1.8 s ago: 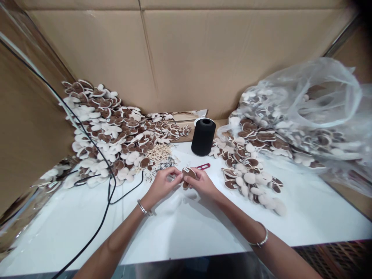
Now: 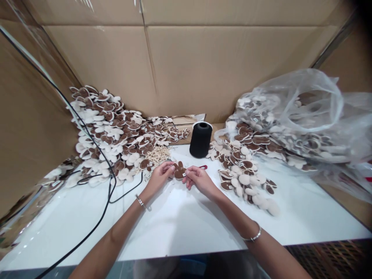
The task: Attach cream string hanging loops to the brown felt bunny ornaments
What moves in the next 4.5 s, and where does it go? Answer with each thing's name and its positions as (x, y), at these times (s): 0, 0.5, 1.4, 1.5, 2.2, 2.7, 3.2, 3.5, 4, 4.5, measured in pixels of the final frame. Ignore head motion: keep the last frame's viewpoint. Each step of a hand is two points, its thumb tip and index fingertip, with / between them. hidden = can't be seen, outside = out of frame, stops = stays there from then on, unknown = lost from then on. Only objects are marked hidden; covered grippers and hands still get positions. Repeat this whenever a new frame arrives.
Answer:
brown felt bunny ornament: (180, 171) (182, 170) (182, 172) (181, 178) stops
left hand: (176, 168)/(175, 165) (171, 172)/(174, 165) (167, 162)/(167, 156) (169, 165)/(170, 163) (179, 180)/(178, 179) (179, 180)/(181, 178) (180, 181)/(180, 179) stops
right hand: (185, 170)/(186, 174) (186, 169)/(188, 173) (187, 172)/(188, 176) (185, 176)/(188, 180) (188, 177)/(186, 175) (190, 180)/(182, 179) (191, 180)/(182, 180) (190, 180)/(182, 181) (190, 180)/(183, 181) (183, 184)/(183, 183)

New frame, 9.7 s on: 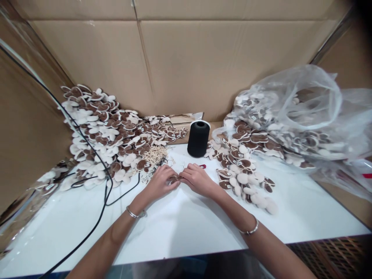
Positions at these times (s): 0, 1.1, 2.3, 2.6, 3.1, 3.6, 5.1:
brown felt bunny ornament: (174, 179) (179, 174) (178, 178) (179, 175) (177, 167) (172, 163) (177, 163)
black thread spool: (198, 139) (198, 139) (189, 144) stops
left hand: (178, 181)/(178, 180) (188, 147)/(192, 136) (181, 135)/(189, 146) (178, 149)/(175, 158) (169, 167)/(170, 173) (169, 179)/(169, 183) (175, 165)/(172, 168)
right hand: (180, 179)/(183, 180) (183, 175)/(182, 175) (181, 181)/(182, 181) (184, 178)/(183, 179) (181, 170)/(182, 173) (176, 165)/(176, 167) (182, 167)/(180, 166)

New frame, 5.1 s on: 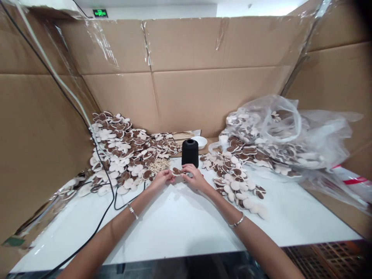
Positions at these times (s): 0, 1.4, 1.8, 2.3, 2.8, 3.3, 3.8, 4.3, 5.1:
brown felt bunny ornament: (178, 172) (181, 179) (181, 180) (180, 181) (180, 179) (180, 175) (178, 177) (182, 179) (179, 176)
left hand: (176, 174)/(174, 176) (180, 164)/(178, 167) (183, 165)/(181, 168) (182, 168)/(181, 173) (182, 184)/(182, 188) (176, 185)/(176, 189) (180, 170)/(178, 170) (184, 176)/(183, 180) (181, 174)/(178, 175)
right hand: (181, 175)/(180, 174) (186, 179)/(184, 182) (185, 182)/(185, 183) (185, 182)/(182, 181) (183, 180)/(184, 181) (182, 177)/(182, 178) (183, 179)/(181, 179) (184, 180)/(183, 181) (184, 179)/(181, 178)

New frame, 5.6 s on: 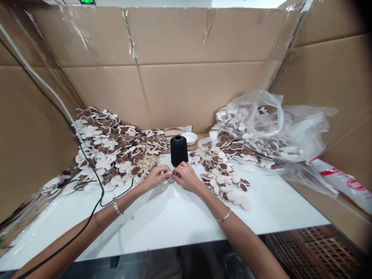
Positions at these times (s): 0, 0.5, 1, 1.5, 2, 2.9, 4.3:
left hand: (173, 174)/(172, 179) (169, 185)/(171, 183) (166, 175)/(167, 174) (169, 175)/(168, 178) (170, 171)/(168, 174) (173, 177)/(171, 180) (169, 169)/(170, 171)

